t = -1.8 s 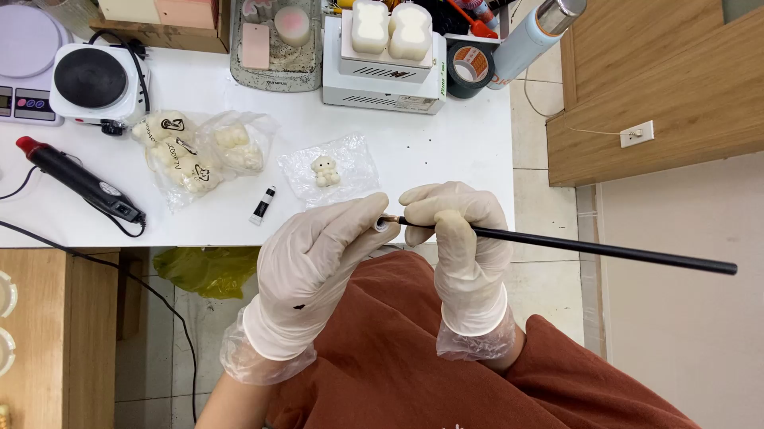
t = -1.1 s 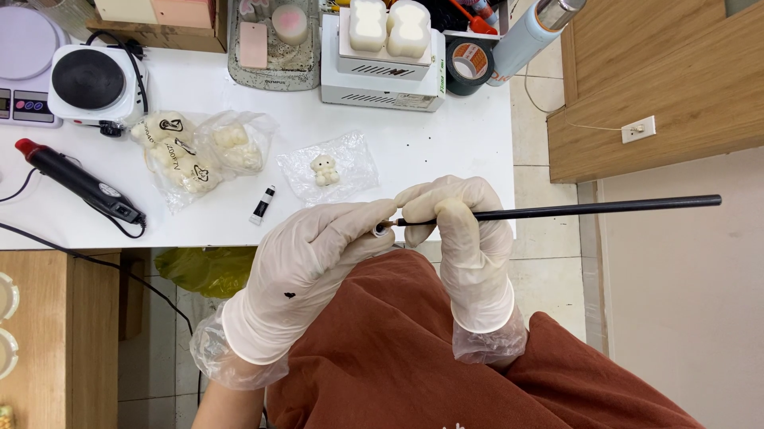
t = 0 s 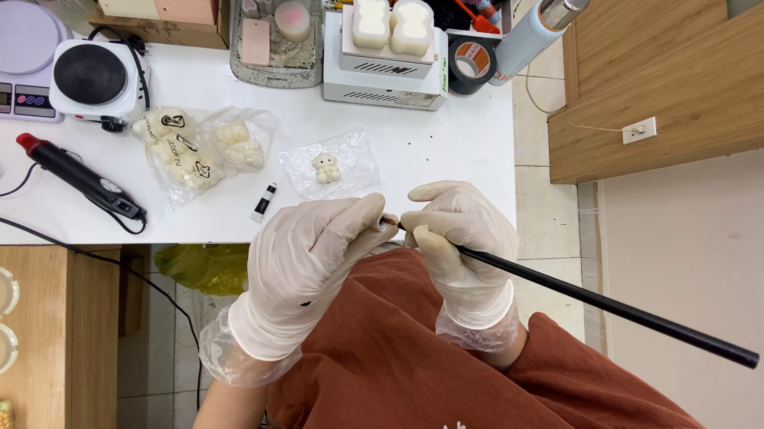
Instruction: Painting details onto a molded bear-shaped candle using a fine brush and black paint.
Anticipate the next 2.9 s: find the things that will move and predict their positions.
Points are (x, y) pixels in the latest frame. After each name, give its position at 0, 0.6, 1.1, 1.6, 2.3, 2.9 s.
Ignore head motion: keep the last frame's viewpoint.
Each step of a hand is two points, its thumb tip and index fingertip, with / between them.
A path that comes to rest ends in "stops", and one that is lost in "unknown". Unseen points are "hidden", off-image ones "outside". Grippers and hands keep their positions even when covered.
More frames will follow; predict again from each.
fine black paintbrush: (571, 290) (567, 208) (560, 201) (565, 224) (530, 242) (497, 290)
left hand: (387, 225)/(379, 194) (383, 226)/(374, 195) (387, 231)/(370, 200) (385, 232)/(371, 200) (363, 213)/(335, 220) (345, 223)/(336, 218)
right hand: (417, 223)/(413, 225) (425, 210)/(416, 217) (449, 201)/(425, 207) (441, 205)/(427, 206) (439, 225)/(421, 231) (406, 261)/(380, 258)

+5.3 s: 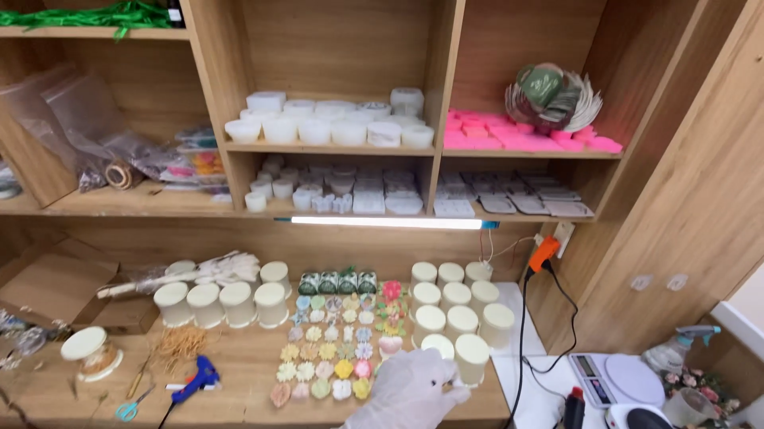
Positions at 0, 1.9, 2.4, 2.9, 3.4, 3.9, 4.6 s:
left hand: (483, 381)/(465, 371) (490, 262)/(477, 258) (657, 365)/(637, 350) outside outside outside outside

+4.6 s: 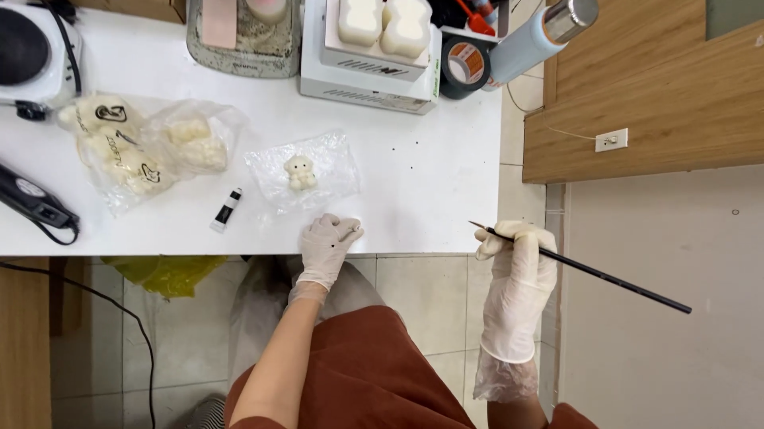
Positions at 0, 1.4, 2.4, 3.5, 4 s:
fine black paintbrush: (580, 266) (547, 324) outside outside outside
small black paint tube: (226, 210) (258, 250) outside outside outside
left hand: (360, 234)/(357, 228) (271, 266)/(265, 245) outside outside outside
right hand: (523, 231)/(504, 230) (482, 291)/(451, 287) outside outside outside

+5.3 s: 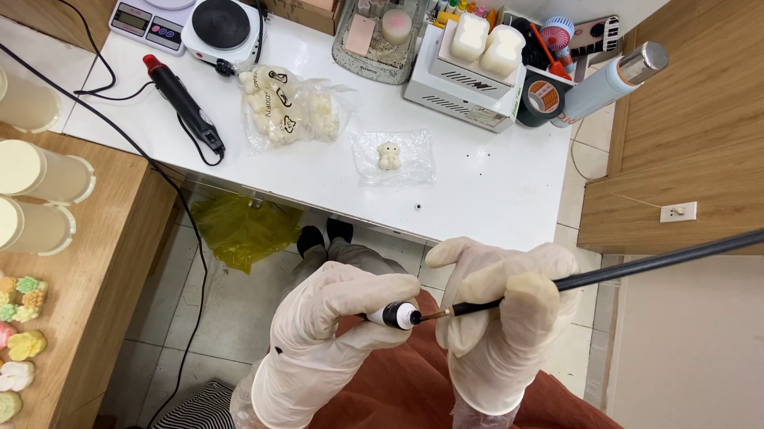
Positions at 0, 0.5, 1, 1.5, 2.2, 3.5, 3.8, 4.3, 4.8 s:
fine black paintbrush: (591, 278) (596, 250) (521, 257) (520, 254) (518, 265) (531, 298) (550, 300) (622, 260) (430, 237)
small black paint tube: (388, 315) (374, 266) (387, 186) (385, 185) (380, 182) (380, 180) (387, 181) (370, 159) (431, 107)
left hand: (412, 331)/(405, 289) (401, 281)/(397, 243) (399, 198)/(374, 206) (401, 198)/(377, 213) (393, 201)/(379, 206) (392, 190)/(368, 193) (402, 190)/(374, 191) (397, 164)/(386, 140) (449, 117)/(441, 93)
right hand: (538, 289)/(470, 327) (550, 264)/(493, 274) (467, 227)/(448, 241) (458, 228)/(435, 238) (451, 239)/(434, 245) (438, 270)/(427, 269) (469, 270)/(454, 265) (600, 201)/(573, 190) (413, 216)/(437, 215)

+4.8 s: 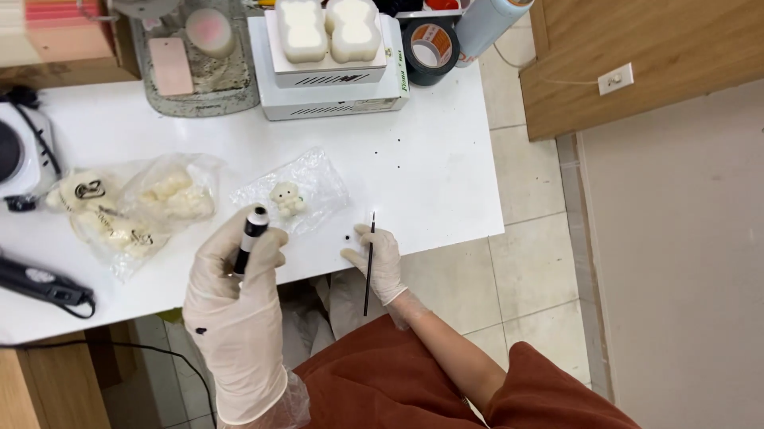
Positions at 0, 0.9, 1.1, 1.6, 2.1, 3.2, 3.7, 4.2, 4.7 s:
fine black paintbrush: (370, 265) (422, 296) (428, 320) (445, 337) (460, 344) (436, 304) (412, 277) (393, 252) (373, 235)
small black paint tube: (250, 241) (339, 260) (352, 274) (361, 289) (367, 295) (344, 269) (313, 259) (301, 252) (285, 247)
small white tube cap: (347, 238) (381, 247) (385, 263) (390, 282) (394, 291) (379, 257) (354, 241) (343, 232) hidden
left hand: (274, 237)/(253, 216) (353, 275)/(353, 248) (365, 290)/(364, 260) (369, 310)/(376, 281) (377, 316)/(382, 289) (353, 286)/(357, 261) (323, 273)/(328, 255) (310, 264)/(319, 255) (297, 249)/(305, 251)
right hand: (345, 253)/(363, 242) (377, 256)/(398, 257) (382, 279)/(403, 279) (389, 307)/(417, 301) (398, 323)/(423, 308) (381, 269)/(417, 248) (354, 249)/(382, 238) (331, 239)/(359, 224) (308, 222)/(332, 207)

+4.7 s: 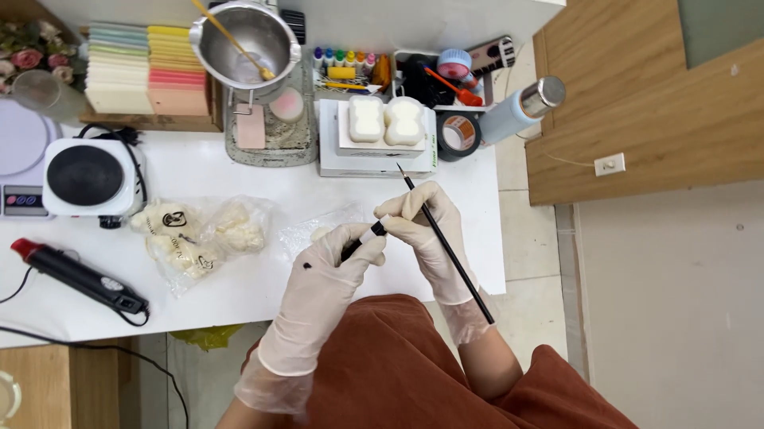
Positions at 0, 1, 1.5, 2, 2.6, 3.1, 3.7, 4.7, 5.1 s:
fine black paintbrush: (445, 244) (461, 309) (476, 393) (462, 400) (476, 342) (526, 325) (547, 313) (536, 303) (557, 347)
small black paint tube: (364, 240) (290, 181) stops
white bear-shaped candle: (319, 227) (319, 227) (319, 227) (319, 227) (319, 227) (319, 227) (320, 235) (304, 226) (385, 247)
left hand: (380, 243)/(382, 247) (299, 184)/(286, 179) (315, 221)/(306, 200) (297, 246)/(294, 214) (269, 247)/(262, 219) (278, 239)/(268, 212) (330, 249)/(308, 215) (316, 236)/(299, 201) (416, 314)/(372, 196)
right hand: (387, 220)/(412, 211) (448, 259)/(469, 264) (486, 343)/(495, 354) (477, 353)/(481, 358) (491, 288)/(484, 288) (531, 269)/(519, 270) (530, 264)/(510, 263) (518, 257)/(490, 262) (561, 316)/(499, 317)

